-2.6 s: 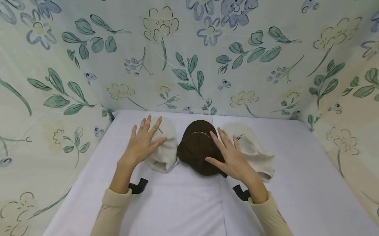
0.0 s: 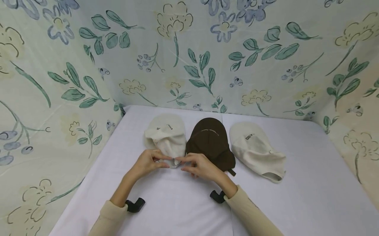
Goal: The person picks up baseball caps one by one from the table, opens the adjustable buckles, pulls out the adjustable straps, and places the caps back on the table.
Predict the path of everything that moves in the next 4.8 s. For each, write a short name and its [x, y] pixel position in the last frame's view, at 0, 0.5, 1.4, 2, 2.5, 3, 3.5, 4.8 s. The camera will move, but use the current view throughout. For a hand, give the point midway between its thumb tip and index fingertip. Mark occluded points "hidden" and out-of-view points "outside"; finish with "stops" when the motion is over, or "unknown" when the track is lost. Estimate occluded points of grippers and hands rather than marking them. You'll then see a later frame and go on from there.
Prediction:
off-white baseball cap: [166, 138] [166, 138] [165, 136] [166, 136] [165, 136] [165, 135] [164, 134] [172, 132]
left hand: [173, 164] [173, 165] [174, 168] [175, 168] [176, 168] [177, 168] [176, 165] [185, 146]
right hand: [182, 166] [181, 165] [181, 165] [182, 163] [183, 163] [183, 164] [183, 161] [195, 148]

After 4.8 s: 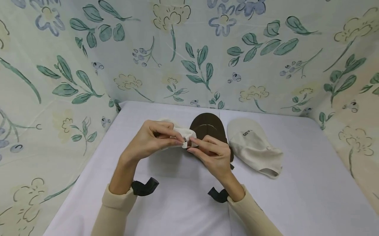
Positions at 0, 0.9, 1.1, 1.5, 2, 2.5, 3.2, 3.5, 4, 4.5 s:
off-white baseball cap: [175, 136] [166, 151] [166, 156] [169, 160] [168, 160] [166, 158] [166, 156] [166, 156] [170, 160] [170, 160]
left hand: [184, 144] [182, 147] [185, 146] [192, 149] [191, 147] [188, 145] [185, 143] [186, 143] [196, 146] [197, 144]
right hand: [193, 146] [192, 151] [195, 149] [197, 149] [197, 148] [196, 148] [200, 150] [203, 145] [206, 141] [207, 138]

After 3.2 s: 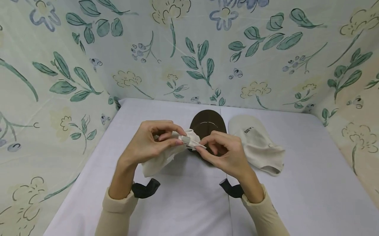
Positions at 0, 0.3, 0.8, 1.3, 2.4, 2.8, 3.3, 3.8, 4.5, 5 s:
left hand: [186, 142] [186, 142] [197, 145] [198, 143] [192, 138] [194, 140] [194, 135] stops
right hand: [201, 149] [204, 144] [207, 140] [208, 137] [200, 137] [199, 138] [204, 133] [204, 137] [207, 136] [204, 136]

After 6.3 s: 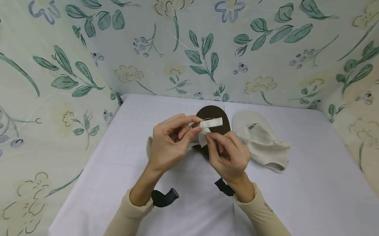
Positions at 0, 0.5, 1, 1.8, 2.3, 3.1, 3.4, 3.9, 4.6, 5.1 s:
off-white baseball cap: [173, 147] [174, 148] [174, 148] [175, 149] [180, 156] [180, 156] [182, 152] [183, 152] [184, 157] [182, 157]
left hand: [204, 127] [206, 129] [208, 132] [208, 133] [209, 130] [208, 132] [207, 131] [207, 132] [203, 139] [194, 145]
right hand: [211, 135] [213, 133] [225, 132] [210, 136] [214, 132] [217, 132] [218, 132] [219, 131] [224, 128] [224, 128]

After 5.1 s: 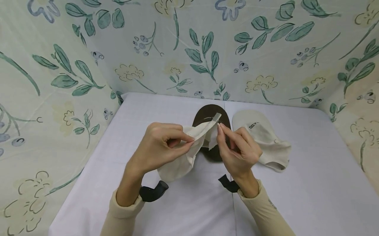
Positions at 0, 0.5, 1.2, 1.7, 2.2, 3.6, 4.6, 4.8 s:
off-white baseball cap: [182, 156] [182, 156] [184, 152] [180, 150] [183, 158] [181, 161] [178, 155] [174, 155]
left hand: [194, 144] [198, 149] [190, 139] [181, 129] [178, 142] [171, 149] [164, 137] [163, 137]
right hand: [225, 127] [227, 128] [229, 128] [226, 138] [204, 135] [193, 143] [196, 141] [192, 142]

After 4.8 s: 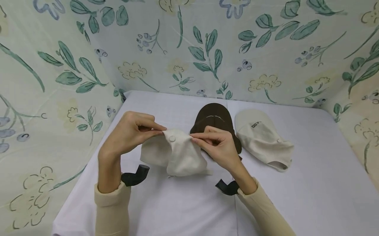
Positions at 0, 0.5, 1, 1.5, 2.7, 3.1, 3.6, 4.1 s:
off-white baseball cap: [177, 153] [171, 147] [170, 121] [167, 114] [166, 125] [167, 124] [171, 120] [171, 120]
left hand: [166, 135] [161, 126] [158, 100] [152, 94] [154, 116] [154, 116] [173, 119] [205, 133]
right hand: [195, 140] [188, 132] [183, 106] [175, 99] [170, 117] [173, 118] [212, 120] [229, 134]

